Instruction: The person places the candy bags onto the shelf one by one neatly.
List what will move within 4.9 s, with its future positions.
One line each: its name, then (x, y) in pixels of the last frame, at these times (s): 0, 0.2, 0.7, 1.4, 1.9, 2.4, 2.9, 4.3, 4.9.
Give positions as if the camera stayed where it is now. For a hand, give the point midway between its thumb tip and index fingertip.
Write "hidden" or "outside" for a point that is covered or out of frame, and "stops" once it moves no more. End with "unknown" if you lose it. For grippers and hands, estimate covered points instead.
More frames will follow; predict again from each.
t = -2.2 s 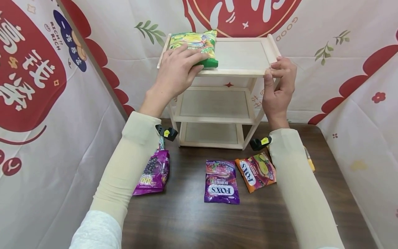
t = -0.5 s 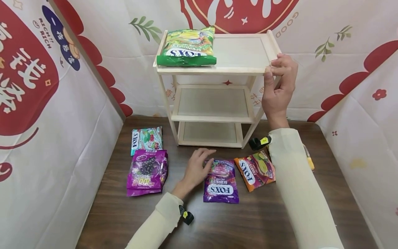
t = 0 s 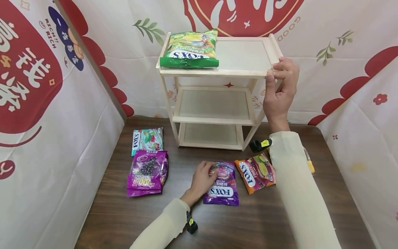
purple Fox's Berries candy bag: (221, 183) (221, 183) (222, 183) (224, 183) (223, 183) (221, 182) (215, 181) (216, 179) (217, 173)
left hand: (223, 167) (221, 167) (222, 169) (221, 170) (222, 177) (221, 176) (214, 174) (217, 170) (219, 165)

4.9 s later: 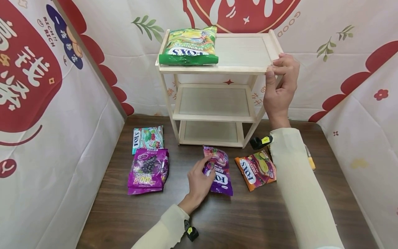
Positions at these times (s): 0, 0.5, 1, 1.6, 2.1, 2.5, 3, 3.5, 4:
purple Fox's Berries candy bag: (217, 170) (218, 163) (215, 154) (212, 140) (209, 121) (211, 96) (228, 63) (239, 51) (244, 47)
left hand: (219, 162) (219, 155) (215, 147) (210, 136) (205, 118) (205, 93) (222, 55) (237, 36) (242, 27)

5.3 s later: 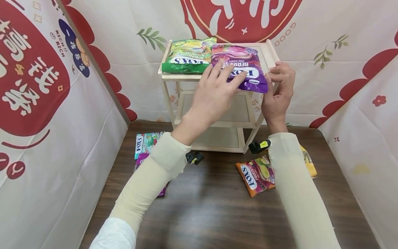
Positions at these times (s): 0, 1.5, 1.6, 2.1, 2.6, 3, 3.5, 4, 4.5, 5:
purple Fox's Berries candy bag: (238, 66) (241, 57) stops
magenta Lot 100 blackcurrant candy bag: (143, 166) (143, 166) (143, 166) (143, 166) (143, 166) (143, 166) (143, 166) (143, 166) (143, 166) (149, 173)
left hand: (249, 81) (254, 71) (255, 71) (254, 71) (254, 70) (237, 84) (214, 134) (189, 152) (163, 160) (154, 165)

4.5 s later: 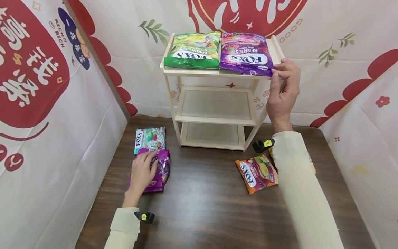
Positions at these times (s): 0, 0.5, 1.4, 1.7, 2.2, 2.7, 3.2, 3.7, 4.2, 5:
magenta Lot 100 blackcurrant candy bag: (150, 171) (151, 171) (153, 171) (158, 171) (168, 173) (177, 175) (185, 178) (189, 180) (198, 181) (201, 182)
left hand: (163, 156) (154, 161) (157, 162) (162, 163) (172, 164) (182, 166) (190, 169) (194, 172) (201, 175) (194, 172)

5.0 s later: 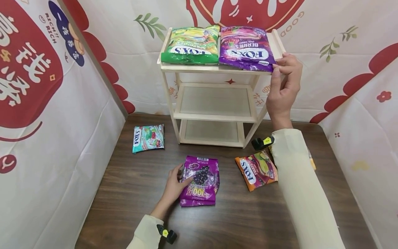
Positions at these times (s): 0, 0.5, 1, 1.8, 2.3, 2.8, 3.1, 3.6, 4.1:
magenta Lot 100 blackcurrant candy bag: (200, 181) (200, 181) (200, 180) (201, 181) (202, 181) (202, 179) (201, 177) (200, 171) (199, 163)
left hand: (194, 171) (195, 171) (195, 172) (196, 173) (197, 174) (197, 174) (196, 172) (196, 167) (195, 160)

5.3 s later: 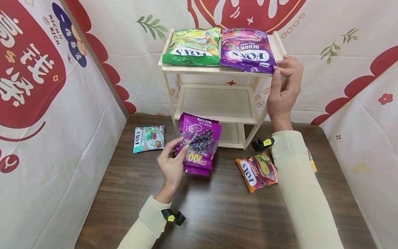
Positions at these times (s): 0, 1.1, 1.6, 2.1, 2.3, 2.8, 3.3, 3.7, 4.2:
magenta Lot 100 blackcurrant candy bag: (199, 144) (200, 125) (203, 121) (203, 121) (203, 121) (203, 120) (202, 116) (200, 109) (199, 103)
left hand: (191, 143) (190, 121) (192, 115) (202, 118) (213, 121) (213, 131) (220, 127) (218, 121) (218, 116)

